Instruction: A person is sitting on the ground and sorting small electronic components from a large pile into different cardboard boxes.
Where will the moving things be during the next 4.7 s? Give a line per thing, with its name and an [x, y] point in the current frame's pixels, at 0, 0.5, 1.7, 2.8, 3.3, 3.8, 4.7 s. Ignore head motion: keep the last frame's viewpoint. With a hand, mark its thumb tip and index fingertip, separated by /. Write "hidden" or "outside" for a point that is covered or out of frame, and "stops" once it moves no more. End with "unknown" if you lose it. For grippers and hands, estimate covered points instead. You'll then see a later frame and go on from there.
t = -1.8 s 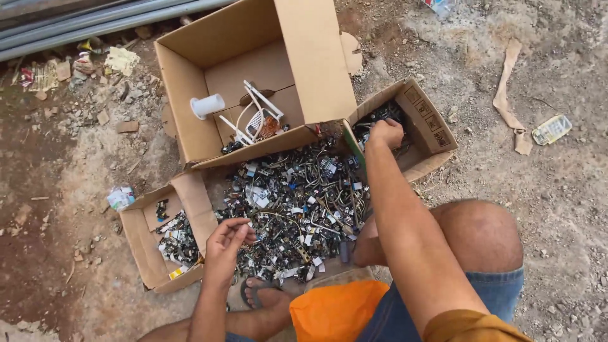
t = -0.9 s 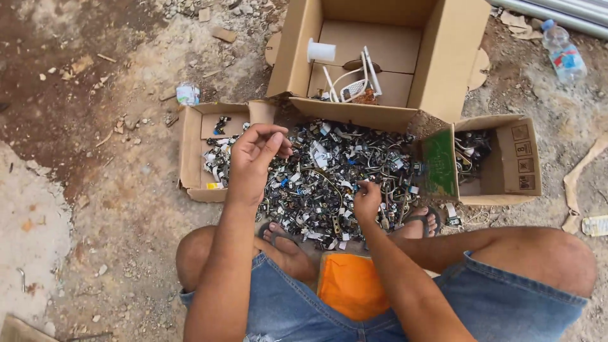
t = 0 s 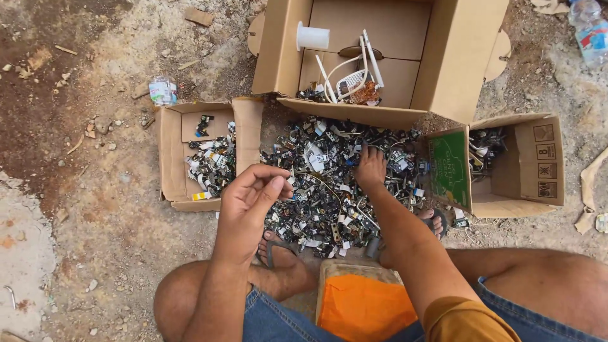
small circuit board with white ribbon cable: hidden hidden [364, 213] [374, 197] [370, 193] [369, 193] [370, 202]
left hand: [279, 180]/[287, 175] [288, 177]/[295, 173] [351, 219]/[353, 196] [349, 201]/[350, 202] [358, 199]/[357, 190] [360, 201]/[352, 184] [362, 218]/[374, 193]
right hand: [357, 168]/[366, 144] [349, 166]/[357, 151] [373, 223]/[369, 208] [384, 198]/[383, 181] [380, 202]/[382, 187] [387, 197]/[383, 188] [378, 208]/[379, 194]

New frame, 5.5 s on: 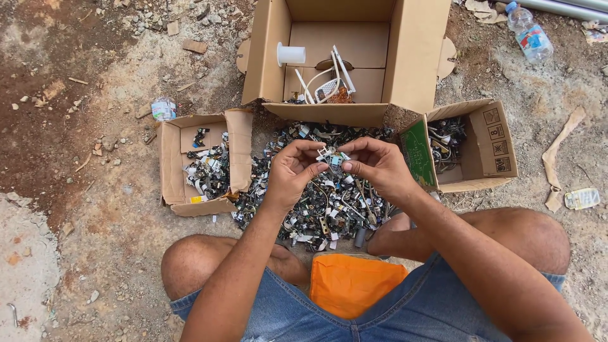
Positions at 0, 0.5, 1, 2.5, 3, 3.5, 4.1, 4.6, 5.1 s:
small circuit board with white ribbon cable: [333, 158] [335, 161] [347, 163] [438, 141] hidden hidden hidden hidden hidden
left hand: [327, 163]/[322, 145] [328, 166]/[322, 149] [334, 177]/[334, 152] [333, 188]/[334, 185] [311, 166]/[312, 159] [253, 149]/[259, 143] [135, 159]/[137, 154] [166, 143]/[168, 139] [192, 133]/[194, 130]
right hand: [341, 167]/[342, 151] [342, 167]/[343, 153] [352, 167]/[351, 154] [438, 144]/[442, 139] [451, 152]/[444, 146] [355, 216]/[349, 209] [335, 177]/[331, 172] [333, 178]/[331, 163] [321, 166]/[317, 159]

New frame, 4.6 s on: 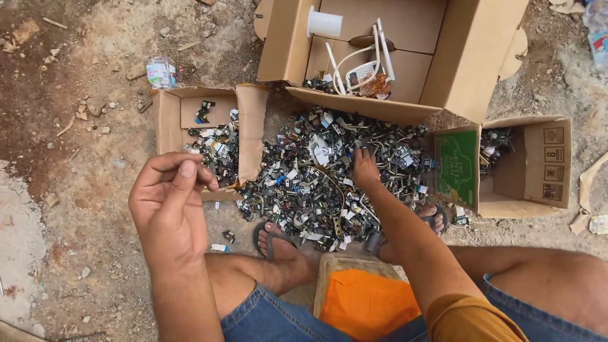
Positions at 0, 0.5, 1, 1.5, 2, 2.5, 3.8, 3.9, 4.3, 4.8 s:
small dark green circuit board: hidden [348, 157] [365, 197] [389, 205] [396, 212] [403, 211] [409, 211] [416, 205] [605, 225] [568, 173]
left hand: [189, 164]/[191, 157] [224, 150]/[226, 146] [356, 205]/[362, 182] [381, 212]/[385, 191] [386, 219]/[392, 200] [388, 211]/[394, 202] [398, 216]/[395, 198] [390, 205]/[385, 187] [354, 189]/[349, 181] [348, 188]/[349, 184]
right hand: [355, 173]/[355, 157] [349, 165]/[346, 156] [381, 210]/[378, 193] [406, 217]/[406, 199] [414, 224]/[416, 210] [417, 220]/[424, 209] [423, 214]/[425, 193] [436, 209]/[439, 186] outside [567, 185]/[568, 169]

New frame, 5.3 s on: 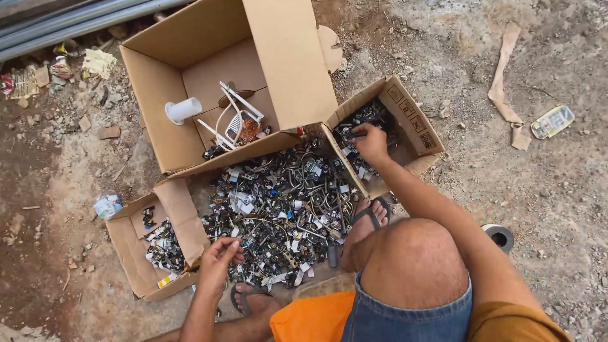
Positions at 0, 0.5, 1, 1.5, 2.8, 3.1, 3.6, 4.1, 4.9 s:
small green circuit board with white connector: hidden hidden hidden hidden [201, 222] [155, 287] [182, 310] [194, 301] [176, 316]
left hand: [237, 245]/[241, 241] [236, 245]/[240, 241] [147, 327]/[156, 315] [134, 333]/[142, 325] [151, 289]/[153, 279] [153, 296]/[148, 278] [188, 311]/[188, 296] [191, 299]/[194, 290] [183, 314]/[184, 292]
right hand: [355, 144]/[351, 133] [354, 139]/[350, 131] [298, 259]/[298, 238] [290, 188]/[288, 184] [205, 230]/[195, 218] [162, 293]/[149, 279] [183, 331]/[162, 302] [196, 319]/[183, 283] [165, 317]/[154, 313]

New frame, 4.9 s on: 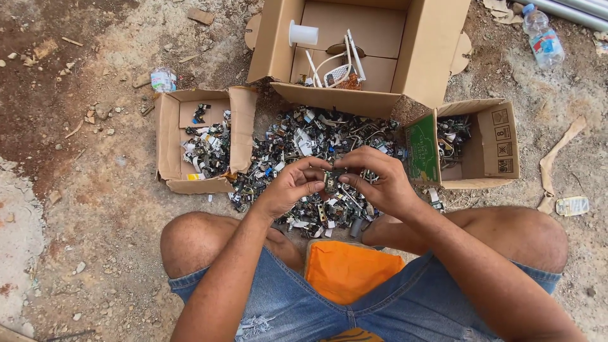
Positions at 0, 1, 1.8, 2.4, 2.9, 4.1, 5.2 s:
small green circuit board with white connector: [332, 181] [253, 191] [213, 147] hidden hidden hidden hidden
left hand: [325, 185]/[332, 168] [241, 189]/[250, 188] [112, 206]/[113, 213] [137, 188]/[139, 193] [191, 183]/[193, 178] [314, 210]/[310, 204] [343, 175]/[348, 168]
right hand: [338, 173]/[334, 165] [264, 191]/[264, 185] [211, 149]/[211, 147] [221, 154]/[220, 151] [329, 171]/[327, 167] [377, 157]/[380, 142] [370, 178]/[359, 144]

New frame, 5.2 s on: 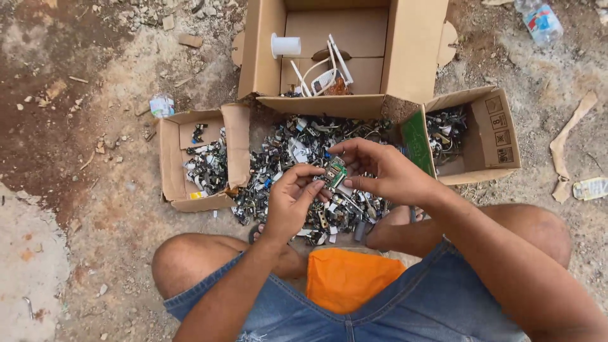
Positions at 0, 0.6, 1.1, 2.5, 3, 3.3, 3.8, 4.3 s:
right hand: [346, 182]/[331, 149] [341, 175]/[331, 153] [345, 171]/[332, 153] [342, 171]/[332, 157] [343, 169]/[331, 152] [342, 169]/[331, 160] [341, 163]/[332, 153] [346, 164]/[337, 144]

